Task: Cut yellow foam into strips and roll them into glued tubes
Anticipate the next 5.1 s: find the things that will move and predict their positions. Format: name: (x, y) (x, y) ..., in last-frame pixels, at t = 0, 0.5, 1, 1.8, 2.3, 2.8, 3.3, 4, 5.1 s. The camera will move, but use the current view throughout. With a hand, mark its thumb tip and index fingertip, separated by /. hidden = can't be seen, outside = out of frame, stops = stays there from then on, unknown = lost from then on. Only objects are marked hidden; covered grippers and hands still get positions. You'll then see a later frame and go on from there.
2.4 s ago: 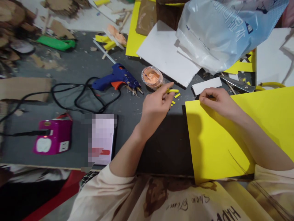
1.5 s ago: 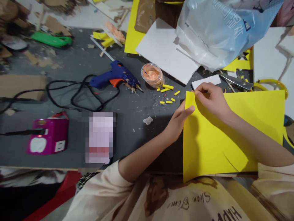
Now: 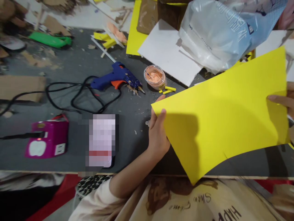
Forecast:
large yellow foam sheet: (223, 117) (246, 68) (240, 63) (236, 64) (237, 61) (235, 62) (236, 62) (236, 61) (230, 66)
left hand: (166, 108)/(163, 96) (187, 129)/(196, 121) (189, 131)/(194, 127) (181, 130)/(187, 121) (194, 136)/(193, 119) (196, 136)/(193, 119) (195, 134)/(193, 118) (197, 132)/(195, 117) (195, 137)/(194, 121)

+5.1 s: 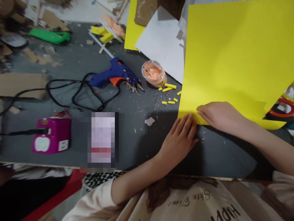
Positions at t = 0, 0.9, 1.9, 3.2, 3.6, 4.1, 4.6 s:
left hand: (196, 137)/(195, 121) (202, 145)/(196, 121) (201, 142)/(198, 121) (205, 144)/(204, 125) (207, 143)/(207, 125) (194, 140)/(194, 123) (184, 138)/(184, 123)
right hand: (199, 111)/(204, 117) (196, 148)/(195, 128) (214, 142)/(215, 124) (239, 139)/(236, 125) (213, 134)/(209, 125) (226, 137)/(222, 127) (249, 141)/(245, 132)

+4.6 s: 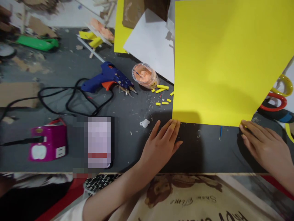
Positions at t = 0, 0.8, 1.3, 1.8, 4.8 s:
large yellow foam sheet: (227, 61) (226, 60) (245, 82) hidden (229, 48)
left hand: (180, 137)/(180, 122) (183, 138)/(181, 122) (176, 139)/(182, 127) (208, 135)/(202, 103) (188, 107)/(190, 93)
right hand: (244, 137)/(240, 127) (265, 127)/(263, 117) (254, 132)/(255, 127) unknown

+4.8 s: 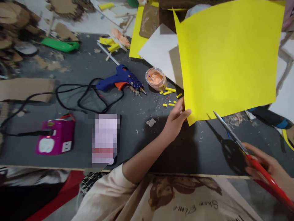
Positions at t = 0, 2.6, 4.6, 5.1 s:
large yellow foam sheet: (230, 60) (222, 51) (225, 58) (235, 64)
left hand: (192, 109)/(194, 96) (185, 105)/(184, 97) (199, 115)/(179, 91) (204, 123)/(188, 99)

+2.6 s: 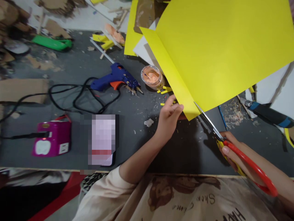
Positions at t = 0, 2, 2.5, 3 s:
large yellow foam sheet: (223, 46) (226, 54) (236, 60) (238, 60)
left hand: (184, 104)/(183, 96) (198, 115)/(178, 90) (203, 122)/(187, 98) (203, 122)/(190, 100)

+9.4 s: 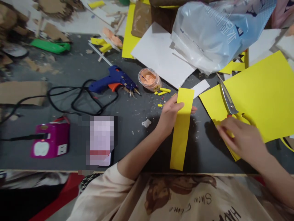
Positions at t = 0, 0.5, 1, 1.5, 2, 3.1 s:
yellow foam strip: (181, 129) (182, 126) (190, 116) (188, 117) (187, 121) (187, 123)
left hand: (186, 103)/(189, 98) (183, 96)/(187, 93) (178, 100)/(195, 99) (192, 104)/(195, 102) (190, 106)/(187, 97) (190, 105)/(189, 105)
right hand: (218, 128)/(220, 130) (188, 138)/(183, 132) (193, 126)/(199, 137) (197, 110)/(200, 109) (191, 106)/(196, 108) (190, 106)/(195, 111)

